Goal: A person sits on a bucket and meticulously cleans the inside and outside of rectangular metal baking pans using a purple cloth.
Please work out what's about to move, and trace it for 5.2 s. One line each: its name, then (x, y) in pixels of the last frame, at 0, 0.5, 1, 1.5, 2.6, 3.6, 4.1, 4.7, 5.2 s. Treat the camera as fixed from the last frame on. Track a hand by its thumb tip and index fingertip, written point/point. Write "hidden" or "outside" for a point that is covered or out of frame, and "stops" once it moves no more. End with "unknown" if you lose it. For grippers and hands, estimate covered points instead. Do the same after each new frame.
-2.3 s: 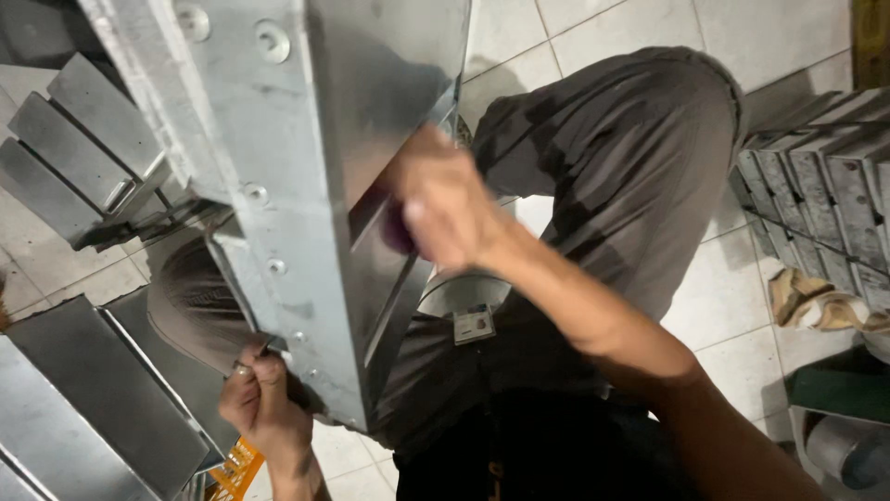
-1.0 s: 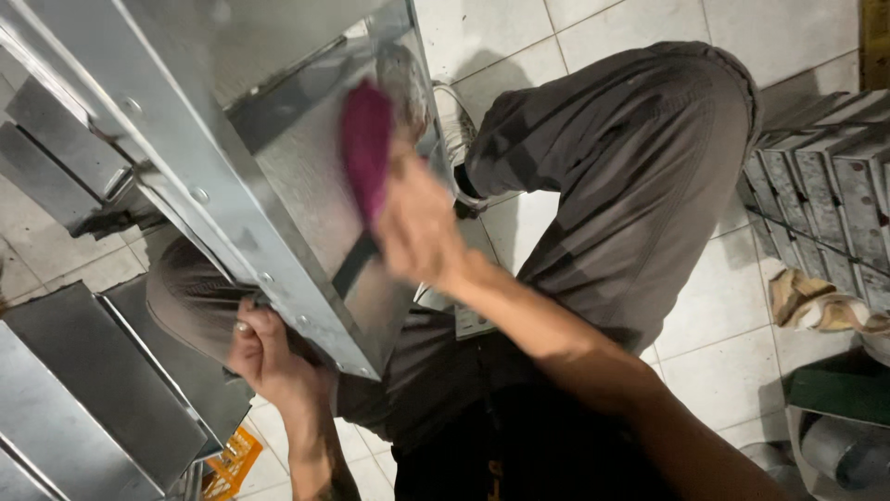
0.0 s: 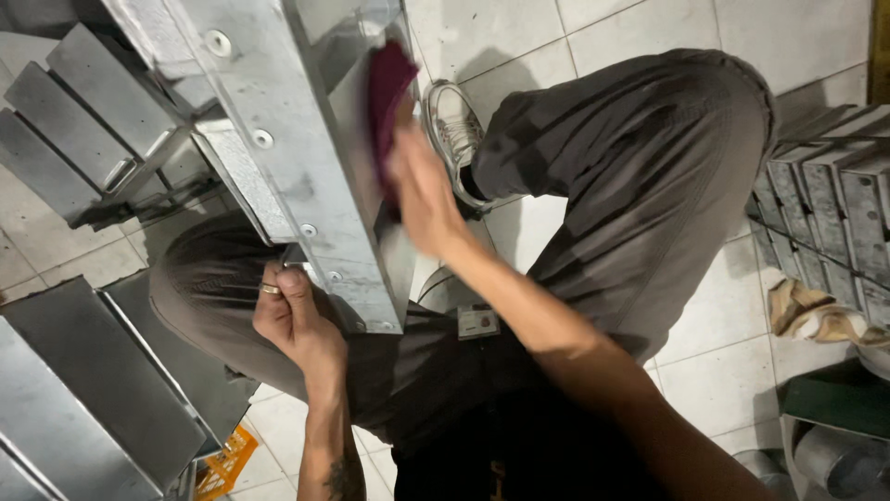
three-section metal loaf pan: (285, 125) (308, 122) (343, 126) (397, 138) (425, 87) (424, 96) (435, 92) (442, 90) (442, 80)
purple cloth: (388, 118) (402, 78) (398, 66) (455, 122) (493, 23) (398, 91) (409, 93) (425, 79) (458, 62)
left hand: (286, 276)/(297, 319) (292, 259)/(309, 297) (310, 233)/(330, 263) (348, 206)/(364, 216) (377, 46)/(390, 31) (374, 78)/(382, 64) (396, 86)/(395, 71) (403, 80)/(400, 67) (411, 78)/(404, 67)
right hand: (402, 157)/(399, 108) (406, 98)/(411, 52) (410, 62)/(397, 1) (455, 35)/(446, 44) outside (437, 128)/(393, 111) (428, 118)/(417, 105) (446, 87)/(438, 75) (495, 59)/(500, 59)

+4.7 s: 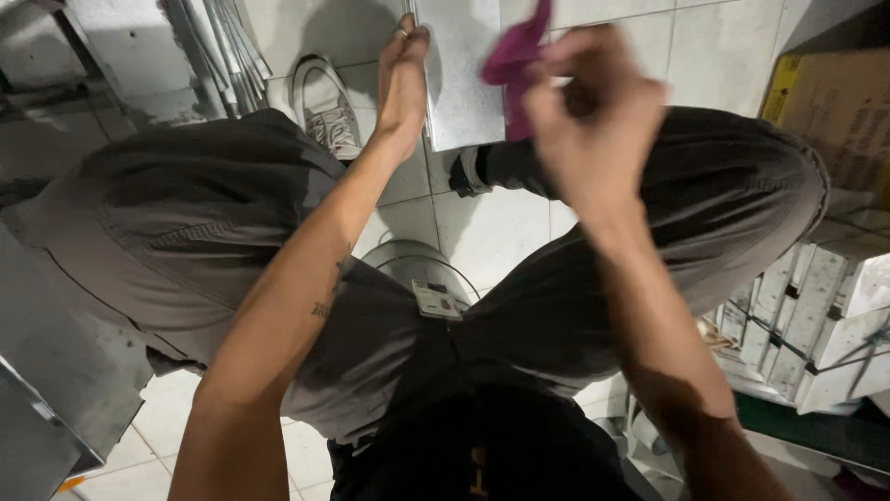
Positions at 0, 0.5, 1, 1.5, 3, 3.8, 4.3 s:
three-section metal loaf pan: (459, 63) (460, 50) (455, 58) (454, 55) (488, 85) (475, 79) (471, 73)
purple cloth: (517, 67) (632, 80) (451, 66) (459, 63) (485, 61) (466, 57) (469, 44)
left hand: (422, 38)/(409, 17) (431, 39)/(414, 18) (428, 37)/(414, 21) (428, 46)/(422, 24) (467, 46)/outside (449, 19)/outside (450, 15)/outside
right hand: (538, 84)/(539, 69) (683, 92)/(705, 99) (448, 114)/(449, 57) (445, 80)/(455, 13) (491, 24)/outside (469, 31)/outside (473, 5)/(476, 17)

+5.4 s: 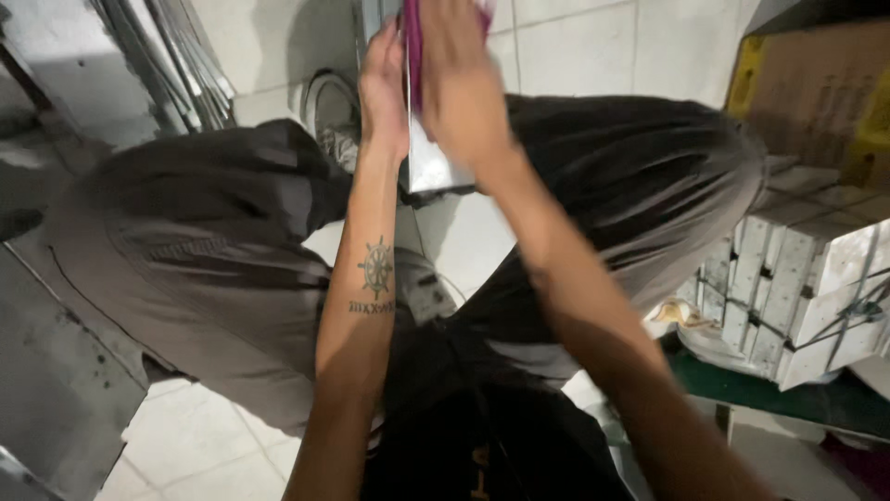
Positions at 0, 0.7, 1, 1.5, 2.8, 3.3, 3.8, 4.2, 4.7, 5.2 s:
three-section metal loaf pan: (434, 86) (436, 67) (434, 77) (439, 74) (485, 49) (506, 60) (494, 82) (517, 59) (575, 51) (544, 65)
purple cloth: (431, 49) (443, 100) (448, 88) (446, 137) hidden hidden (624, 23) (312, 54) outside outside
left hand: (390, 34)/(407, 8) (378, 44)/(424, 26) (403, 35)/(400, 23) (409, 37)/(407, 24) (358, 51)/(349, 20) (314, 70)/(324, 50) (249, 4)/outside outside outside (190, 4)/outside
right hand: (431, 66)/(423, 1) (432, 113)/(471, 60) (472, 50)/(463, 71) (469, 107)/(466, 136) unknown

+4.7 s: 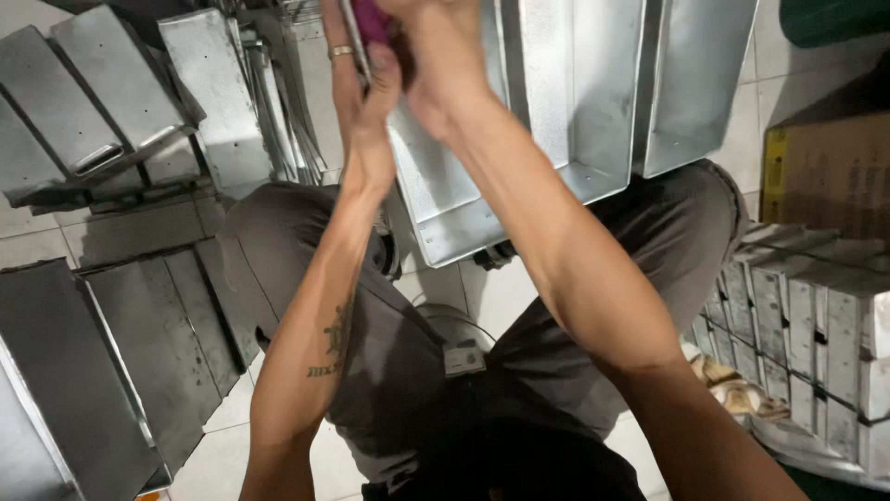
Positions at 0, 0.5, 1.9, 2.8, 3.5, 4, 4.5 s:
three-section metal loaf pan: (556, 97) (539, 107) (488, 107) (496, 120) (481, 114) (467, 108) (486, 98)
purple cloth: (369, 21) (350, 38) (438, 162) (455, 174) (441, 201) (456, 201) (429, 206)
left hand: (378, 64)/outside (356, 74)/(310, 1) (425, 72)/(345, 10) (448, 65)/(388, 30) (400, 48)/(345, 13) (375, 59)/(302, 14) (422, 67)/(334, 7)
right hand: (375, 11)/(408, 7) (361, 72)/(355, 76) (487, 216)/(439, 195) (465, 185)/(446, 160) (451, 274)/(438, 235) (467, 256)/(453, 228) (413, 185)/(428, 197)

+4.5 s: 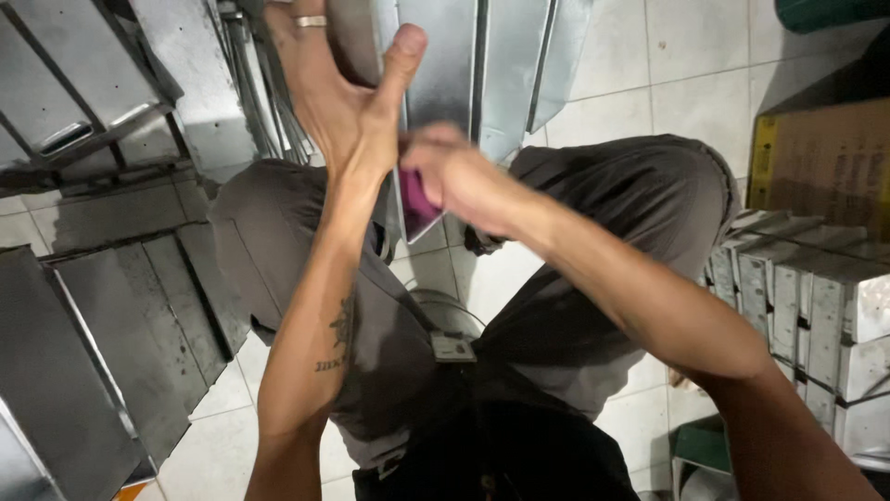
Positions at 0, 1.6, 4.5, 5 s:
three-section metal loaf pan: (480, 77) (488, 84) (471, 94) (502, 81)
purple cloth: (419, 192) (448, 178) (447, 66) (426, 46)
left hand: (411, 41)/outside (453, 63)/outside (428, 45)/outside (421, 43)/outside
right hand: (402, 170)/(418, 182) (458, 147)/(451, 132) (517, 19)/(480, 18) (415, 118)/(428, 65)

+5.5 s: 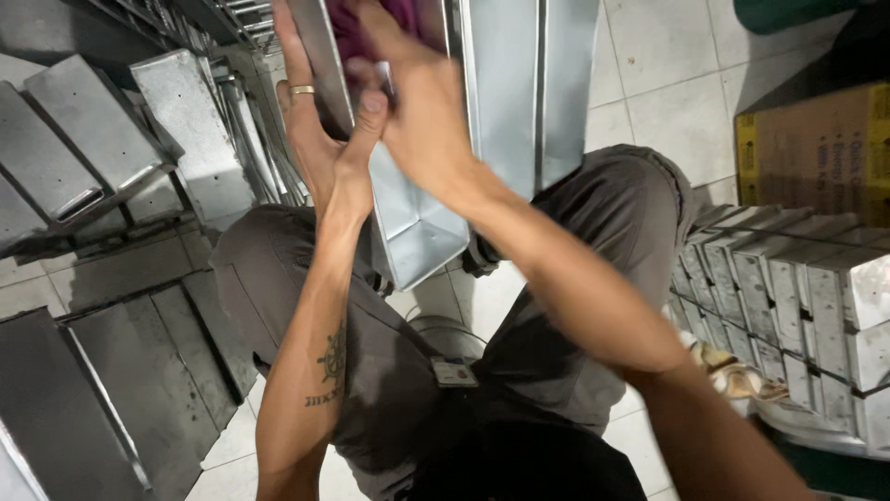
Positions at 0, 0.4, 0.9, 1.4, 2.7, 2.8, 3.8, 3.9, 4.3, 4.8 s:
three-section metal loaf pan: (473, 104) (470, 103) (475, 106) (458, 110) (452, 134) (455, 128) (472, 128) (471, 126) (480, 122) (468, 111)
purple cloth: (375, 31) (329, 23) (316, 18) (369, 202) (377, 93) (418, 112) (414, 158) (424, 140) (385, 74) (348, 63)
left hand: (381, 98)/(272, 19) (342, 99)/(253, 32) (337, 111)/(253, 26) (326, 107)/(239, 34) (389, 101)/(321, 44) (399, 104)/(329, 47) (387, 89)/(317, 30) (384, 90)/(324, 29) (359, 84)/(290, 34) (334, 84)/(258, 37)
right hand: (375, 85)/(338, 17) (345, 128)/(329, 117) (339, 102)/(309, 60) (393, 241)/(346, 210) (413, 171)/(412, 144) (423, 213)/(418, 187) (427, 221)/(427, 219) (421, 184)/(417, 185) (401, 164)/(356, 116) (333, 111)/(327, 70)

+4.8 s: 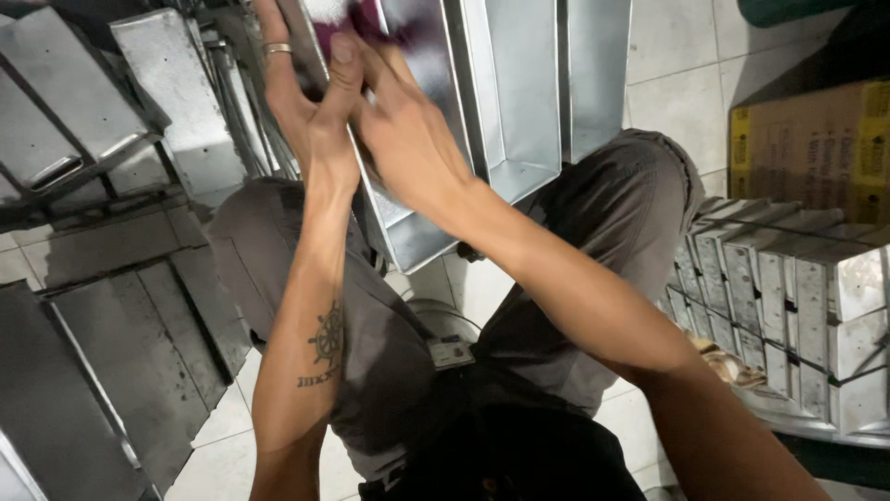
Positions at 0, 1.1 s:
purple cloth: (364, 31) (399, 166)
right hand: (348, 82)/(340, 37) (413, 188)/(420, 185)

